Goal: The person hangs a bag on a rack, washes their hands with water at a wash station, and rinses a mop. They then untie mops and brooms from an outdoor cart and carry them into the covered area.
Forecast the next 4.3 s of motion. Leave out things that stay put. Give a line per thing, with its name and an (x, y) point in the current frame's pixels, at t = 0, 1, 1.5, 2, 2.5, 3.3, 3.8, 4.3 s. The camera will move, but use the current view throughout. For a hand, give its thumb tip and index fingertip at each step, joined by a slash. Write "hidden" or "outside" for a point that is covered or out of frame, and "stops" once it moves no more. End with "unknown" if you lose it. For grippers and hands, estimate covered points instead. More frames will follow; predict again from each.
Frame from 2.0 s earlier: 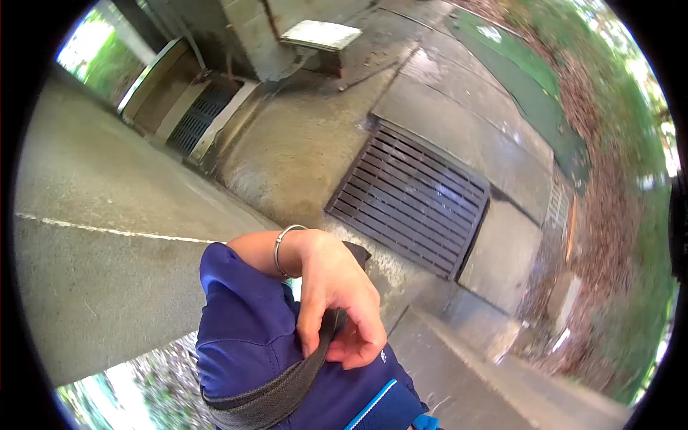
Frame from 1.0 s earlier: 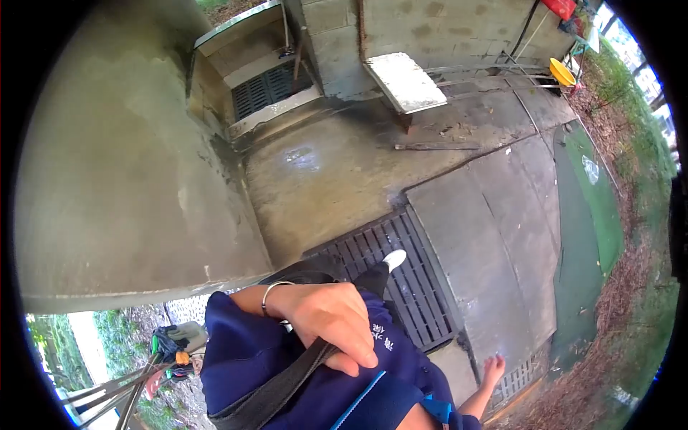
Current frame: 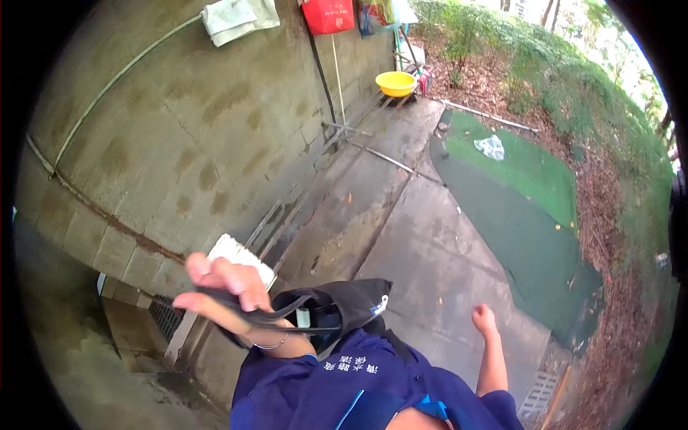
black tote bag: (335, 306) (381, 86) (383, 81) (333, 51) (297, 54) (299, 71) stops
left hand: (175, 305)/(202, 275) (397, 43)/(403, 59) (365, 41)/(363, 45) (304, 3)/outside outside (348, 135)/(336, 133) (427, 190)/(423, 200) (466, 246)/(468, 254)
right hand: (475, 314)/(476, 309) (391, 78)/(382, 79) (369, 43)/(365, 43) (324, 4)/(322, 5) outside/(285, 0) (423, 112)/(425, 114) (415, 109)/(414, 112) (398, 149)/(398, 148)

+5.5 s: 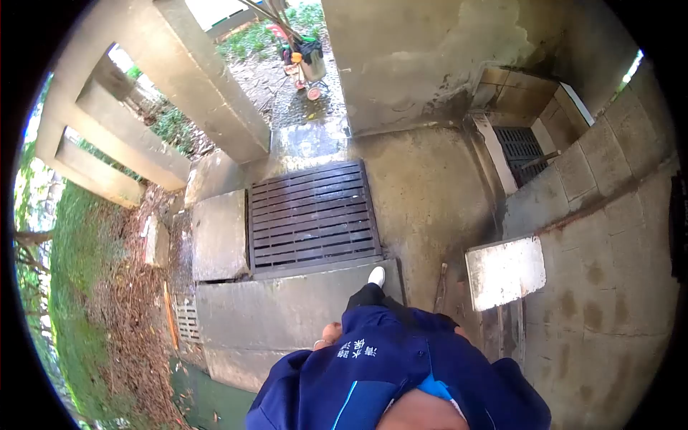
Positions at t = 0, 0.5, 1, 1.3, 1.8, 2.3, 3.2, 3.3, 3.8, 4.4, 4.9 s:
red rag mop with wooden handle: (529, 166) (529, 166) (529, 166) (529, 166) (529, 166) (524, 137) (525, 111) (505, 152) stops
small metal tap key on a key ring: hidden hidden (493, 129) (490, 122) (501, 114) (493, 95) (511, 82) (508, 82) (523, 91) (528, 103) (549, 159)
left hand: (341, 324)/(339, 322) (326, 213)/(326, 212) (379, 178)/(376, 177) (464, 117)/(468, 114) (501, 115)/(502, 117) (493, 96)/(493, 98) (509, 82)/(512, 86) (506, 83)/(508, 86) (522, 92)/(524, 95) (525, 100)/(525, 104) (490, 111)/(490, 113)
right hand: (447, 338)/(450, 339) (463, 282)/(461, 285) (485, 137)/(486, 138) (484, 123)/(483, 125) (524, 160)/(521, 168) (552, 117)/(553, 120) (512, 94)/(517, 94) (506, 88)/(507, 92) (523, 95)/(518, 95) (531, 102)/(528, 105) (553, 154)/(551, 155)

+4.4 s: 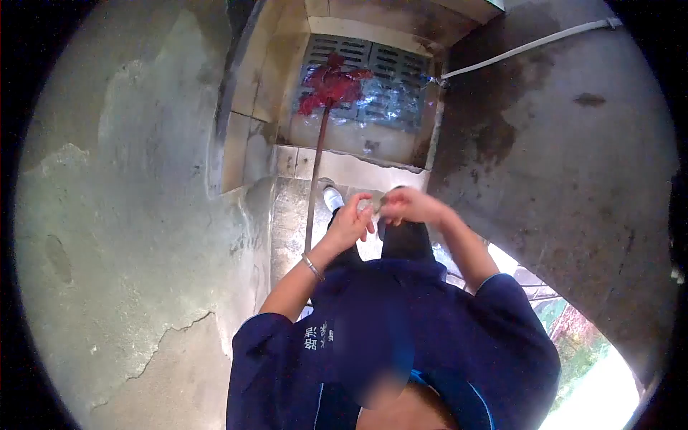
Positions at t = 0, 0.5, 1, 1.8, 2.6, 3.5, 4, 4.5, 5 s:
small metal tap key on a key ring: (380, 206) (436, 123) (437, 85) (438, 88) (440, 90) stops
left hand: (368, 209)/(370, 201) (307, 189)/(308, 184) (310, 149)/(311, 147) (333, 142)/(334, 139) (361, 146)/(361, 144) (362, 137)/(363, 134) (370, 127)/(369, 125) (368, 93)/(374, 92) (364, 92)/(359, 88)
right hand: (386, 206)/(385, 211) (433, 106)/(431, 109) (432, 76)/(432, 79) (431, 78)/(433, 83) (433, 82)/(432, 86) (430, 77)/(436, 74) (421, 79)/(417, 78) (375, 95)/(372, 90) (366, 98)/(360, 98)

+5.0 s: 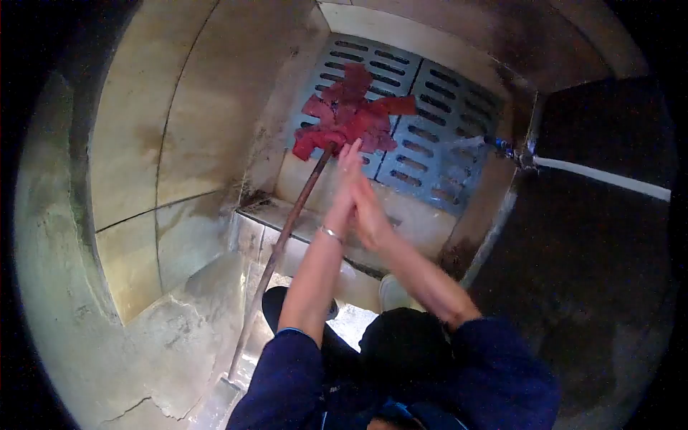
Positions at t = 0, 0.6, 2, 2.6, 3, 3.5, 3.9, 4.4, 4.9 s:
left hand: (361, 157)/(359, 142) (363, 198)/(381, 192) (381, 227)/(377, 189) (327, 197)/(352, 179) (360, 193)/(356, 201) (380, 204)/(371, 189) (370, 199)/(370, 180) (391, 193)/(394, 173) (375, 237)/(376, 229)
right hand: (364, 171)/(359, 162) (339, 223)/(333, 189) (398, 182)/(395, 210) (367, 192)/(340, 180) (333, 213)/(332, 211) (381, 178)/(347, 185) (394, 192)/(350, 200) (403, 181)/(386, 183) (483, 138)/(480, 129)

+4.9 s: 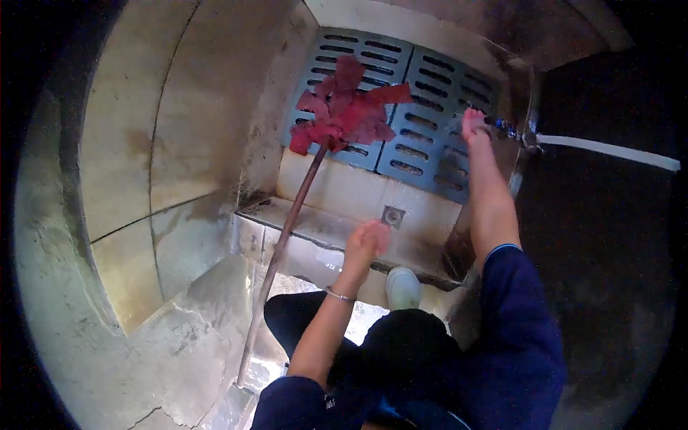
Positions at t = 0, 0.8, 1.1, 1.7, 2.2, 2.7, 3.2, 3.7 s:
left hand: (378, 229)/(379, 220) (383, 170)/(400, 163) (390, 179)/(396, 181) (376, 200)/(378, 177) (365, 170)/(379, 164) (403, 192)/(410, 196) (392, 205)/(386, 176) (368, 233)/(351, 203)
right hand: (482, 121)/(478, 112) (379, 164)/(370, 169) (379, 169)/(369, 185) (468, 129)/(461, 127) (416, 159)/(414, 165) (370, 188)/(366, 204) (407, 167)/(399, 172) (454, 150)/(456, 144)

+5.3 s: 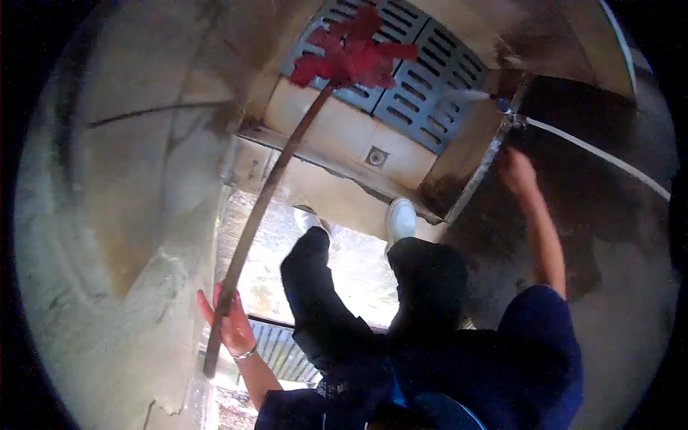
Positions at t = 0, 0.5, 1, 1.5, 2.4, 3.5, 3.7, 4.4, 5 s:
red rag mop with wooden handle: (342, 67) (539, 175) (494, 380) (460, 271) (444, 276) hidden hidden hidden hidden
left hand: (223, 320)/(198, 291) outside outside (473, 340)/(480, 323) (292, 406)/(288, 406) (291, 429)/(287, 426) outside (232, 410)/(229, 406) (156, 416)/(152, 410)
right hand: (501, 159)/(504, 154) (464, 365)/(459, 365) (454, 385)/(447, 384) (431, 392)/(426, 394) (490, 363)/(489, 355) (310, 395)/(312, 392) (283, 405)/(283, 401) (180, 403)/(177, 397) (130, 387)/(124, 379)

